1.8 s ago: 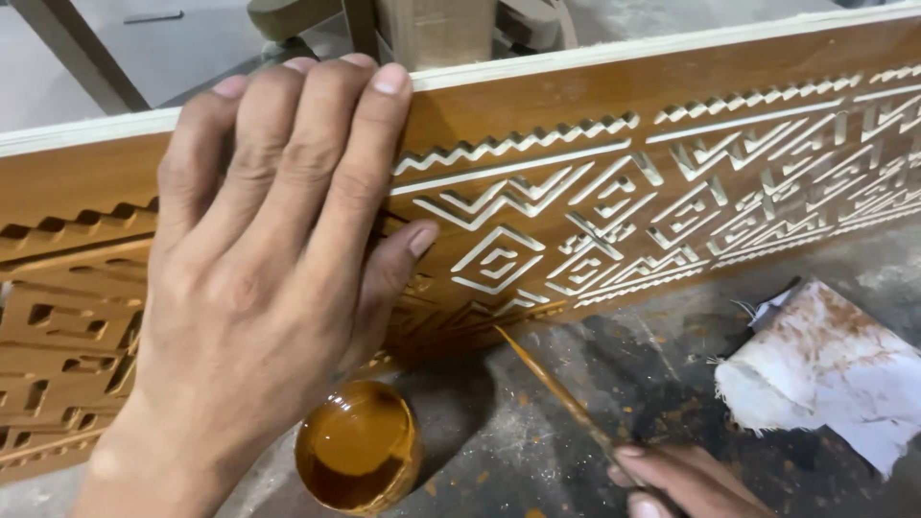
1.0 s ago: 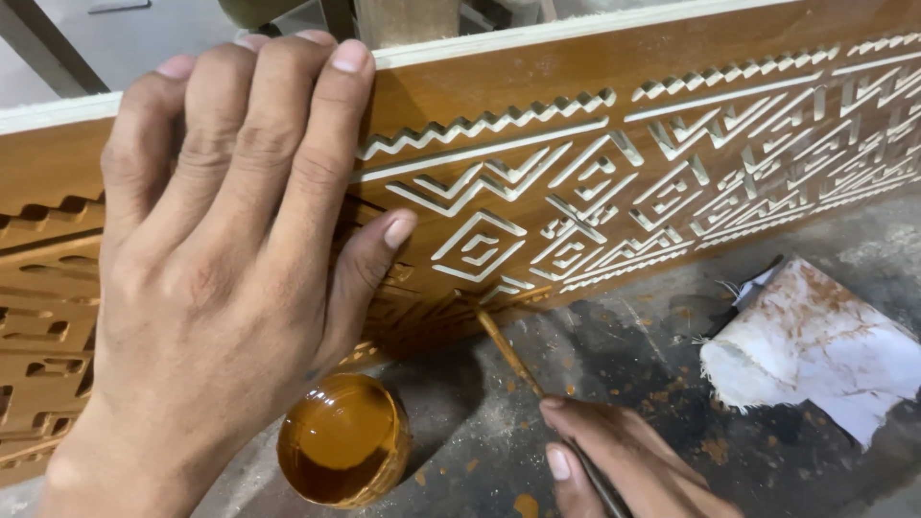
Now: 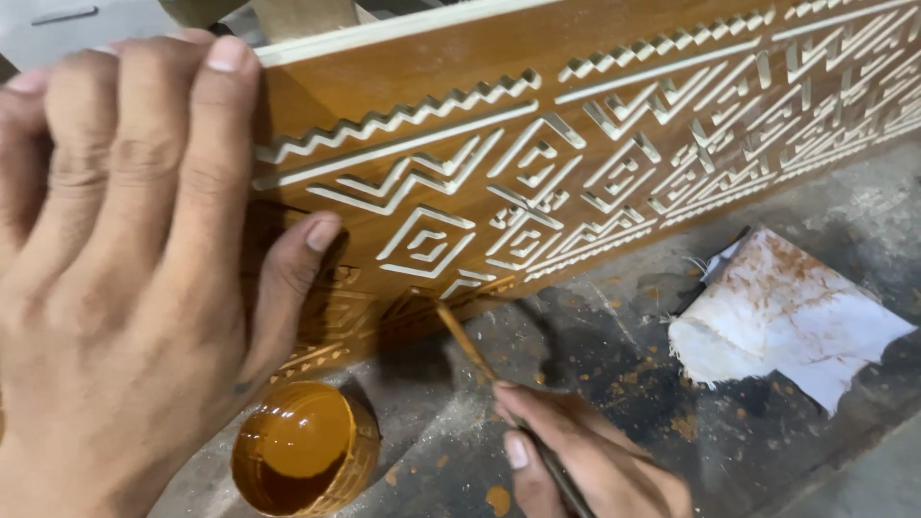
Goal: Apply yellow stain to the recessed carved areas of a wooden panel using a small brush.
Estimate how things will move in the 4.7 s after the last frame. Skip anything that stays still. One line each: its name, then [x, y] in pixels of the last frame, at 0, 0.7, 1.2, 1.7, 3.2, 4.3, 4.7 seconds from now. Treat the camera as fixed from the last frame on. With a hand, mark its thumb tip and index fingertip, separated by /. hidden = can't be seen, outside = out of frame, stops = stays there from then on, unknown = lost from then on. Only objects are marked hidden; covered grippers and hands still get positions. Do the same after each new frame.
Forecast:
small thin paintbrush: [511, 401] [531, 404] [530, 413] [528, 415] [647, 459] [629, 372] [635, 417]
left hand: [311, 225]/[215, 59] [329, 224]/[218, 50] [332, 219]/[236, 51] [337, 225]/[237, 63] [328, 228]/[211, 58] [274, 206]/[212, 71] [283, 218]/[219, 69]
right hand: [518, 423]/[513, 395] [561, 461]/[538, 408] [540, 442]/[536, 412] [529, 433]/[527, 393] [845, 350]/[792, 348] [712, 395]/[679, 370] [641, 425]/[633, 385]

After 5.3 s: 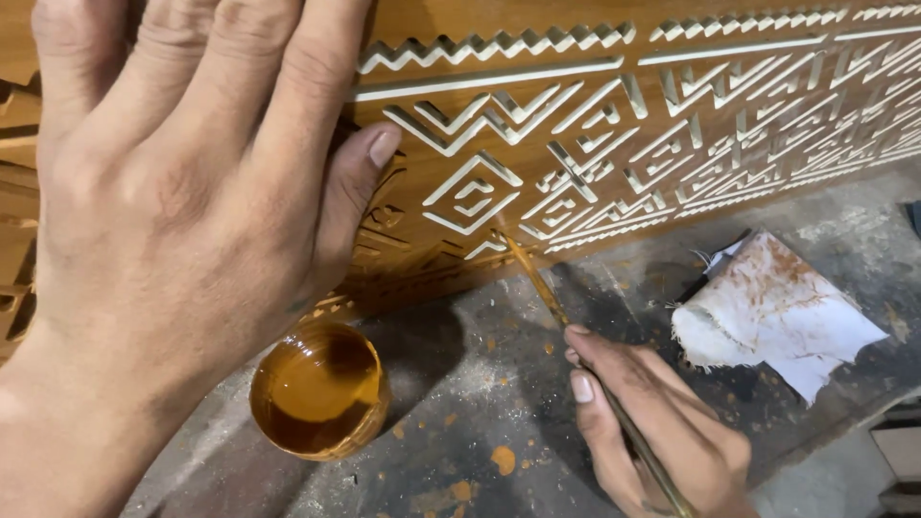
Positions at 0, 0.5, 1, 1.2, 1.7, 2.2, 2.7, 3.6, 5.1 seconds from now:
small thin paintbrush: [593, 370] [558, 374] [561, 375] [565, 376] [576, 375] [583, 368] [546, 433] [557, 418] [583, 374]
left hand: [317, 170]/[307, 16] [320, 169]/[293, 7] [313, 171]/[297, 26] [315, 169]/[292, 24] [307, 176]/[287, 9] [330, 162]/outside [359, 146]/outside [359, 135]/outside [390, 146]/outside
right hand: [584, 374]/[590, 326] [547, 387]/[551, 338] [553, 375]/[554, 328] [557, 381]/[560, 335] [573, 377]/[577, 331] [580, 382]/[583, 334] [508, 424]/[495, 403] [590, 409]/[563, 404] [591, 396]/[586, 352]

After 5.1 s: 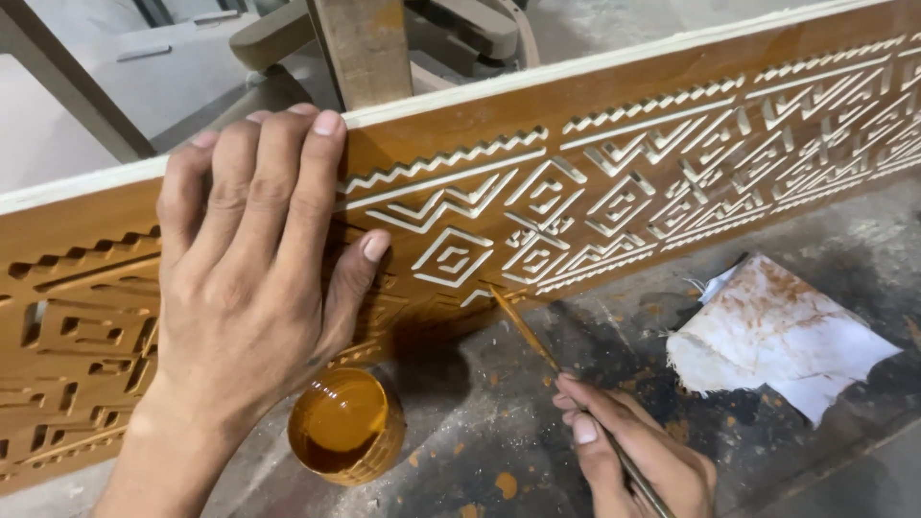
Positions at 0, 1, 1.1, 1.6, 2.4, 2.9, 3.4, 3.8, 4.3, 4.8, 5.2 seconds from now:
small thin paintbrush: [576, 396] [568, 390] [566, 392] [551, 398] [570, 406] [604, 413] [595, 432] [431, 433] [574, 382] [654, 420] [563, 416]
left hand: [378, 227]/[316, 117] [367, 236]/[313, 125] [359, 248]/[300, 139] [361, 255]/[305, 141] [357, 245]/[308, 139] [360, 240]/[306, 138] [374, 246]/[317, 140] [363, 252]/[309, 145] [375, 253]/[310, 141] [366, 247]/[312, 140] [354, 262]/[305, 150]
right hand: [583, 415]/[577, 375] [590, 421]/[575, 387] [588, 415]/[575, 381] [570, 420]/[555, 380] [573, 422]/[563, 374] [617, 427]/[614, 397] [627, 456]/[608, 420] [394, 443]/[401, 442] [597, 361]/[575, 364] [702, 471]/[673, 421] [565, 428]/[561, 399]

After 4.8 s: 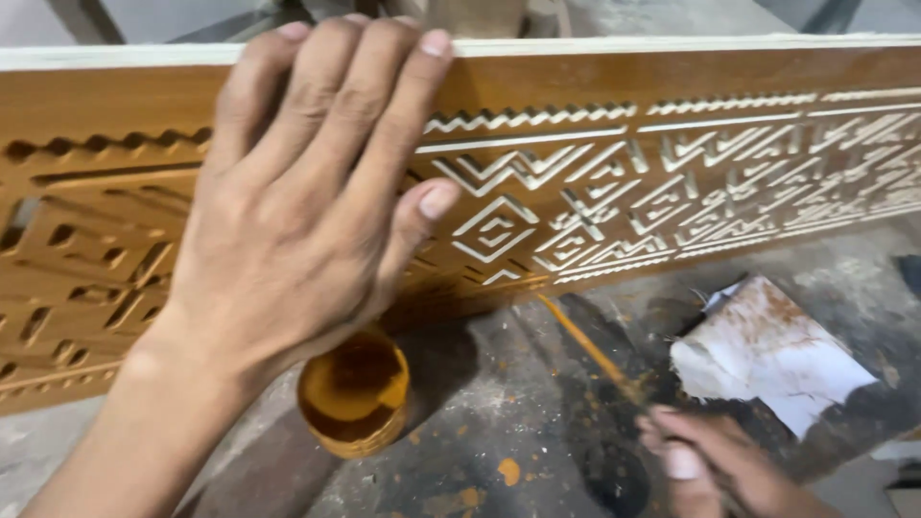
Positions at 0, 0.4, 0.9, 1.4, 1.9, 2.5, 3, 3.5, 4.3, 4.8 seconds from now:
small thin paintbrush: [648, 413] [591, 394] [579, 390] [562, 396] [557, 397] [582, 396] [611, 406] [478, 394] [668, 423] [590, 401]
left hand: [458, 176]/[424, 41] [446, 189]/[416, 51] [458, 190]/[423, 50] [453, 191]/[413, 54] [461, 191]/[419, 54] [461, 191]/[424, 55] [455, 191]/[417, 51] [453, 193]/[417, 43] [447, 195]/[418, 52] [443, 188]/[418, 58]
right hand: [690, 465]/[666, 416] [592, 405]/[591, 377] [580, 397]/[582, 368] [556, 406]/[555, 369] [555, 406]/[557, 371] [578, 402]/[578, 369] [638, 460]/[615, 411] [440, 406]/[436, 394] [731, 474]/[687, 432] [603, 432]/[596, 397]

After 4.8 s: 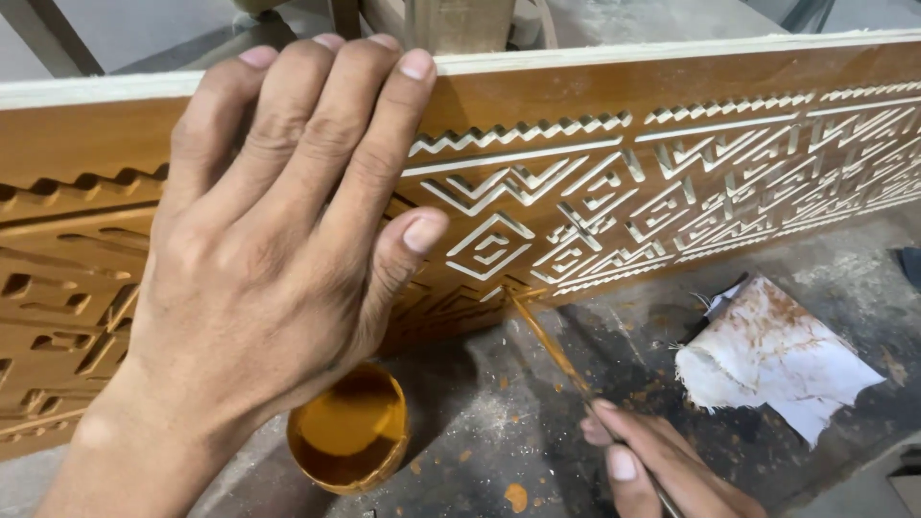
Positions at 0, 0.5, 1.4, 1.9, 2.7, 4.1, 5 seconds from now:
small thin paintbrush: [600, 410] [580, 405] [532, 416] [539, 401] [664, 401] [623, 416] [590, 423]
left hand: [439, 201]/[405, 62] [434, 201]/[398, 58] [431, 220]/[403, 87] [528, 172]/[455, 45] [655, 168]/[458, 233] [622, 155]/[439, 150] [602, 172]/[492, 137]
right hand: [616, 443]/[606, 406] [591, 424]/[579, 388] [536, 422]/[536, 412] [553, 417]/[546, 388] [628, 422]/[612, 410] [611, 414]/[606, 382] [578, 405]/[576, 367]

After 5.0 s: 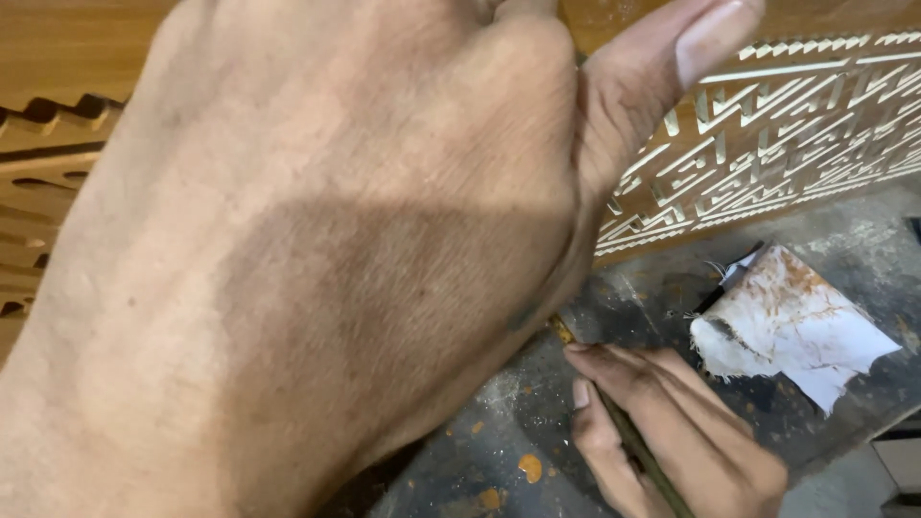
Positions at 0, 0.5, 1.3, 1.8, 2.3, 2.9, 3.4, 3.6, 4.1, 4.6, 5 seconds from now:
small thin paintbrush: [604, 399] [580, 416] [589, 381] [635, 407] [644, 346] [657, 383] [594, 365] [587, 363] [579, 366] [587, 371] [632, 369]
left hand: [682, 83]/[525, 52] [676, 13]/[598, 45] outside/[469, 39] outside outside outside outside outside/[471, 40] outside/[475, 43] outside/[479, 1] outside
right hand: [592, 378]/[591, 339] [570, 408]/[570, 364] [588, 400]/[586, 352] [756, 417]/[726, 383] [545, 376]/[537, 356] [693, 391]/[663, 401] [612, 378]/[604, 338] [604, 377]/[593, 346] [608, 383]/[587, 352] [613, 396]/[593, 361] [662, 393]/[642, 352]

